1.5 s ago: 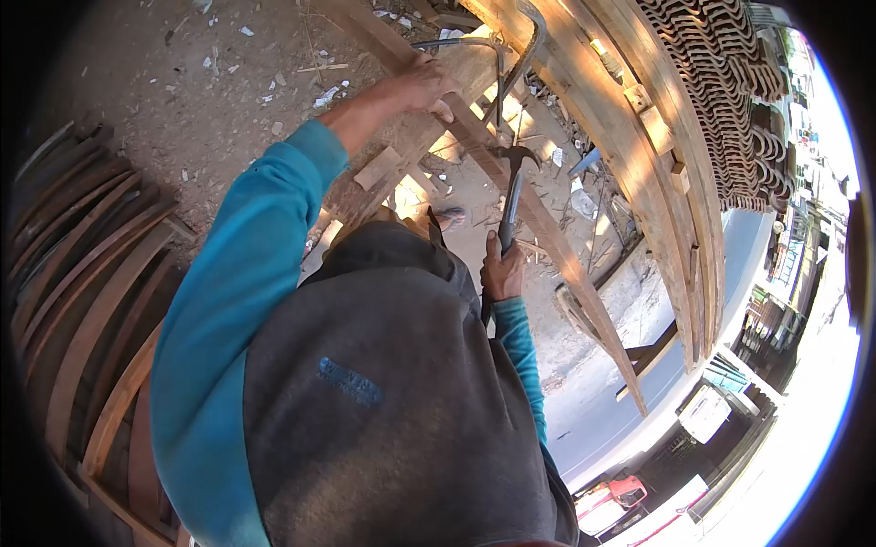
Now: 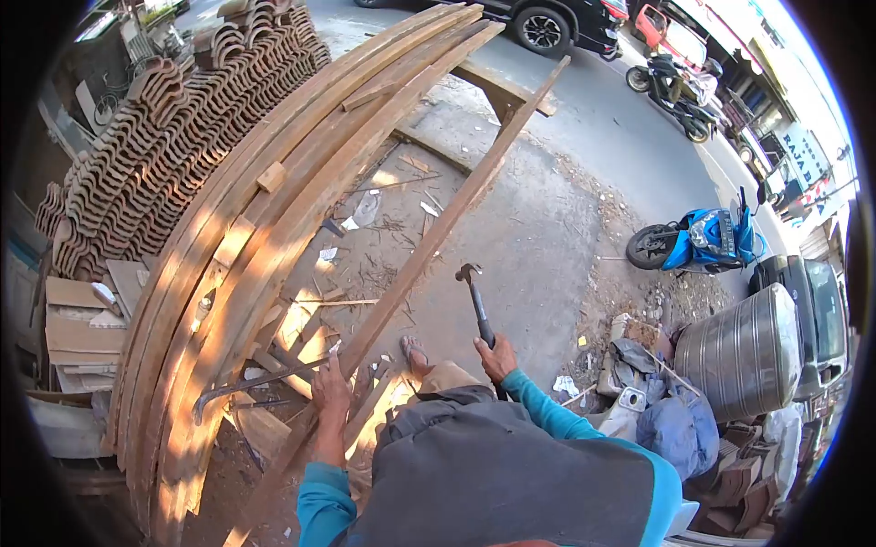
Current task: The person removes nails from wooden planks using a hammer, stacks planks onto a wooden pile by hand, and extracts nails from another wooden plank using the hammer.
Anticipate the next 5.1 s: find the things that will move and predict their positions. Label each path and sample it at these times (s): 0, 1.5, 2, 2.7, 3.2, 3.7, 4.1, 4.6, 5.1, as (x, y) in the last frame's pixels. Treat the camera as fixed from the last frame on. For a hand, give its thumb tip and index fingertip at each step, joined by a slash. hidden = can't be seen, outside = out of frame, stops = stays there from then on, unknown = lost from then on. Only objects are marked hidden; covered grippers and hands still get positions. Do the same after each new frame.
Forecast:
claw hammer with dark metal handle: (483, 321) (414, 284) (356, 283) (328, 324) (243, 396) (252, 459) (259, 448) (250, 461) (248, 468)
long thin wooden plank: (376, 317) (318, 374) (318, 374) (318, 374) (318, 374) (303, 392) stops
small wooden block: hidden hidden (342, 486) (304, 406) (300, 404) (309, 412) (306, 408) (307, 412) (305, 404)
left hand: (349, 380)/(331, 350) (273, 380)/(262, 375) (356, 484)/(337, 495) (316, 402)/(302, 415) (307, 397)/(301, 412) (307, 402)/(299, 416) (304, 400)/(300, 414) (305, 401)/(301, 418) (271, 436)/(276, 464)
right hand: (474, 338)/(485, 347) (424, 298)/(426, 292) (369, 262)/(356, 271) (306, 290)/(312, 290) (201, 387)/(219, 385) (214, 495)/(224, 483) (228, 491)/(229, 478) (216, 492)/(226, 476) (218, 503)/(221, 487)

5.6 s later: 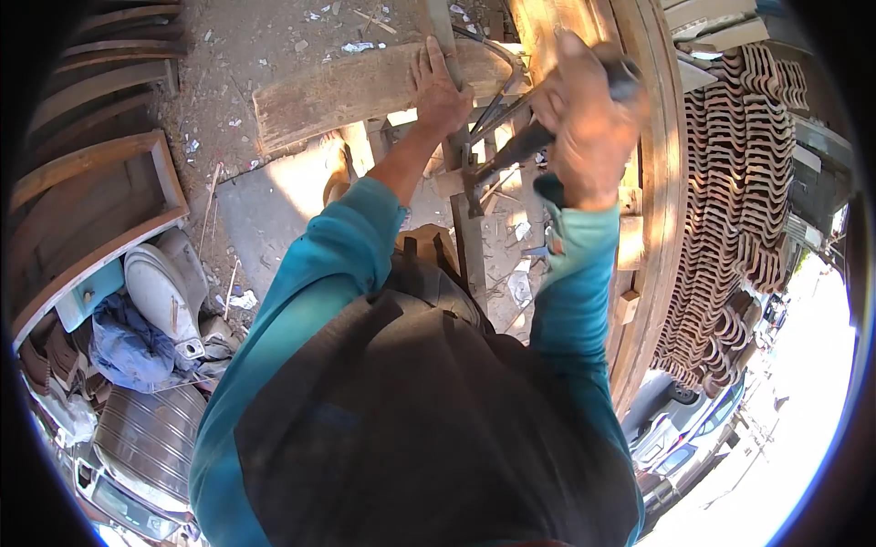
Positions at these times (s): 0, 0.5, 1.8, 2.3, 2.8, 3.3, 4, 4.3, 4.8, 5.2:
claw hammer with dark metal handle: (530, 139) (540, 213) (525, 317) (533, 333) (531, 330) (552, 386) (535, 353) (500, 334) (340, 245) (358, 174)
small wooden block: (456, 182) (456, 182) (456, 187) (456, 190) (463, 200) (500, 219) (536, 267) (523, 266) (404, 228) (242, 85)
left hand: (467, 85)/(427, 39) (467, 85)/(424, 40) (457, 201)/(447, 166) (450, 204)/(446, 173) (450, 209)/(443, 175) (487, 229)/(483, 227) (526, 285)/(526, 243) (503, 279)/(507, 246) (372, 247)/(390, 201) (244, 111)/(264, 79)
right hand: (550, 28)/(564, 74) (557, 176)/(570, 210) (539, 350)/(539, 355) (556, 376)/(548, 372) (575, 393)/(558, 391) (591, 441)/(570, 434) (606, 397)/(571, 392) (594, 478)/(536, 419) (343, 289)/(349, 253) (305, 195)/(326, 206)

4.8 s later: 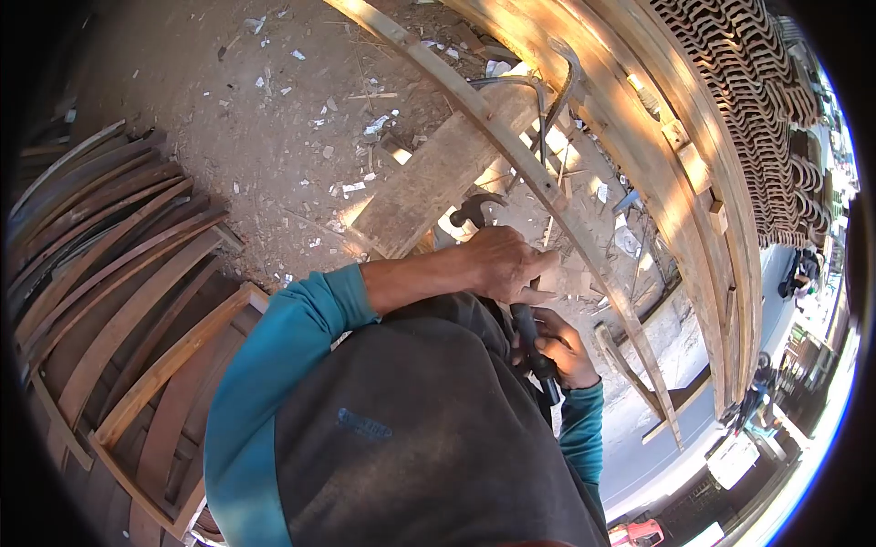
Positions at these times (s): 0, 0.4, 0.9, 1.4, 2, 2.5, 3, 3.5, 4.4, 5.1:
claw hammer with dark metal handle: (520, 312) (522, 268) (489, 185) (495, 183) (423, 151) (428, 148) (386, 36) (357, 65) (345, 52) (297, 165)
long thin wooden plank: (545, 189) (545, 189) (545, 189) (545, 189) (545, 189) (545, 189) (545, 189) (477, 90) (491, 113) (500, 148)
small wooden block: (561, 280) (404, 246) (315, 243) (197, 135) (201, 104) (229, 56) outside outside outside outside
left hand: (542, 301)/(535, 263) (407, 267)/(400, 234) (308, 260)/(306, 237) (193, 141)/(195, 129) (184, 104)/(199, 98) (235, 32)/(237, 38) outside outside outside outside
right hand: (542, 340)/(526, 312) (500, 302)/(505, 296) (483, 194)/(494, 199) (433, 166)/(445, 179) (405, 141)/(400, 172) (415, 136)/(397, 153) (338, 38)/(341, 63) (331, 54)/(324, 86) (332, 50)/(323, 72) (291, 146)/(281, 157)

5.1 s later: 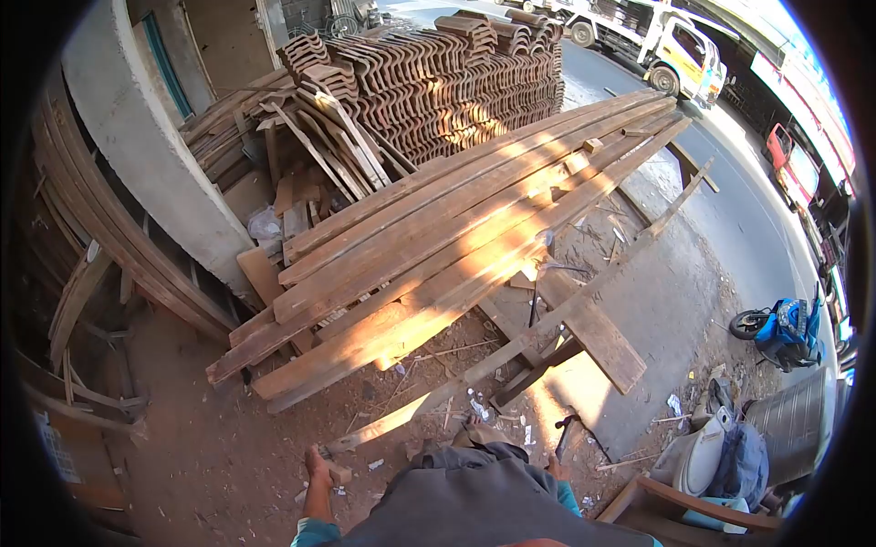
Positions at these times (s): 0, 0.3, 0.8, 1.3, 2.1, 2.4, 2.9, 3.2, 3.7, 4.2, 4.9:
claw hammer with dark metal handle: (561, 444) (571, 410) (488, 403) (467, 389) (410, 375) (359, 383) (390, 386) (359, 399) (410, 377) (438, 368) (456, 348)
long thin wooden plank: (582, 297) (556, 310) (541, 316) (540, 319) (526, 329) (510, 343) (505, 347) (498, 347) (514, 336) (531, 321) (535, 324)
small wooden block: (337, 473) (397, 449) (412, 434) (411, 438) (410, 444) (414, 445) (413, 448) (412, 448) (408, 448) (409, 449) (416, 445)
left hand: (310, 441)/(318, 444) (373, 415)/(381, 427) (402, 399)/(392, 403) (398, 406)/(396, 399) (399, 405)/(400, 400) (402, 403)/(405, 400) (403, 404)/(404, 400) (404, 403)/(406, 400) (404, 404)/(404, 405) (409, 408)/(399, 404) (418, 405)/(413, 402)
right hand: (544, 450)/(546, 461) (560, 421)/(557, 441) (494, 424)/(499, 417) (499, 399)/(480, 388) (397, 347)/(406, 352) (347, 391)/(357, 382) (371, 367)/(382, 369) (353, 396)/(360, 393) (402, 352)/(413, 365) (446, 323)/(454, 334) (455, 274)/(458, 293)

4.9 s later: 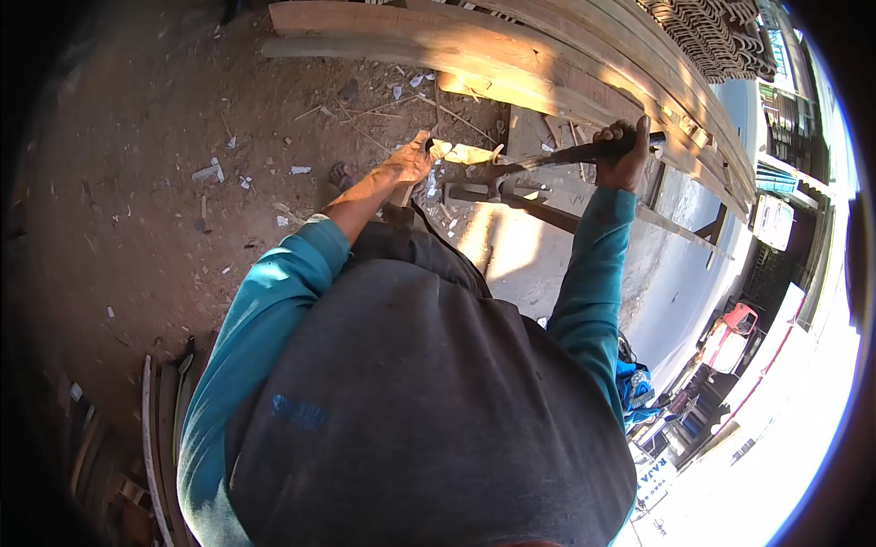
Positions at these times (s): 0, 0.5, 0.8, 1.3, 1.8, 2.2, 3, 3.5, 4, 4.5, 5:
claw hammer with dark metal handle: (568, 155) (533, 98) (500, 71) (532, 106) (592, 178) (585, 180) (641, 263) (608, 199) (561, 190) (542, 233) (561, 175)
left hand: (444, 155)/(433, 145) (451, 152)/(434, 142) (440, 155)/(428, 142) (448, 172)/(436, 140) (454, 174)/(441, 143) (451, 181)/(441, 154) (446, 184)/(434, 146) (456, 183)/(450, 151) (441, 175)/(444, 163) (445, 176)/(452, 160) (447, 181)/(454, 166)
right hand: (645, 116)/(626, 125) (528, 49)/(528, 83) (487, 46)/(499, 69) (510, 98)/(511, 94) (597, 130)/(585, 132) (652, 165)/(636, 157) (697, 302)/(689, 299) (637, 154)/(625, 165) (577, 154)/(570, 167) (513, 208)/(519, 217) (609, 155)/(599, 164)

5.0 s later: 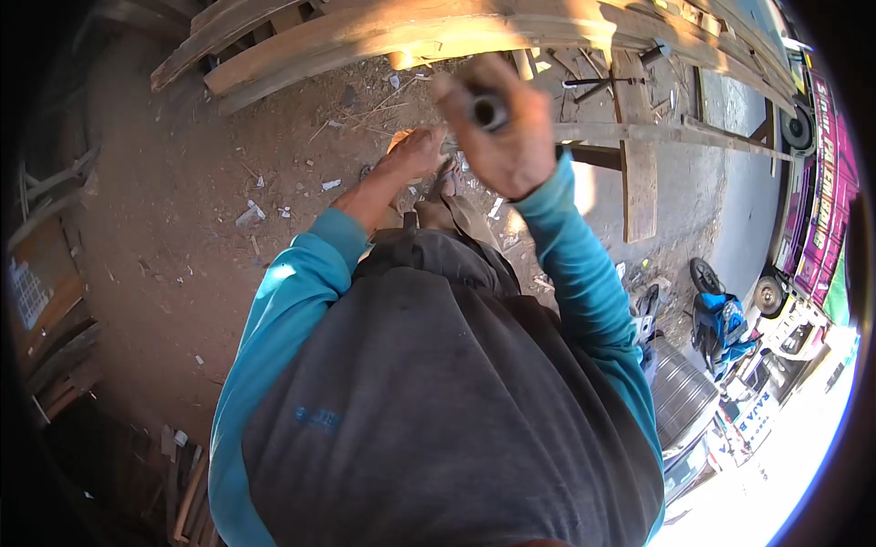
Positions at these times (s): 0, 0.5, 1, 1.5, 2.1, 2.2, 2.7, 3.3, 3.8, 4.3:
claw hammer with dark metal handle: (487, 116) (666, 168) (591, 152) (525, 109) (567, 136) (572, 128) (413, 127) (584, 121) (577, 150) (667, 178)
long thin wooden plank: (635, 131) (644, 134) (645, 134) (638, 134) (646, 131) (652, 131) (629, 126) (655, 137) (671, 141) (670, 140)
right hand: (538, 65)/(536, 82) (744, 220)/(725, 204) (604, 116)/(605, 127) (545, 22)/(552, 49) (649, 106)/(627, 108) (650, 93)/(628, 96) (317, 112)/(353, 105) (637, 71)/(616, 85) (647, 133)/(627, 131) (705, 191)/(691, 181)

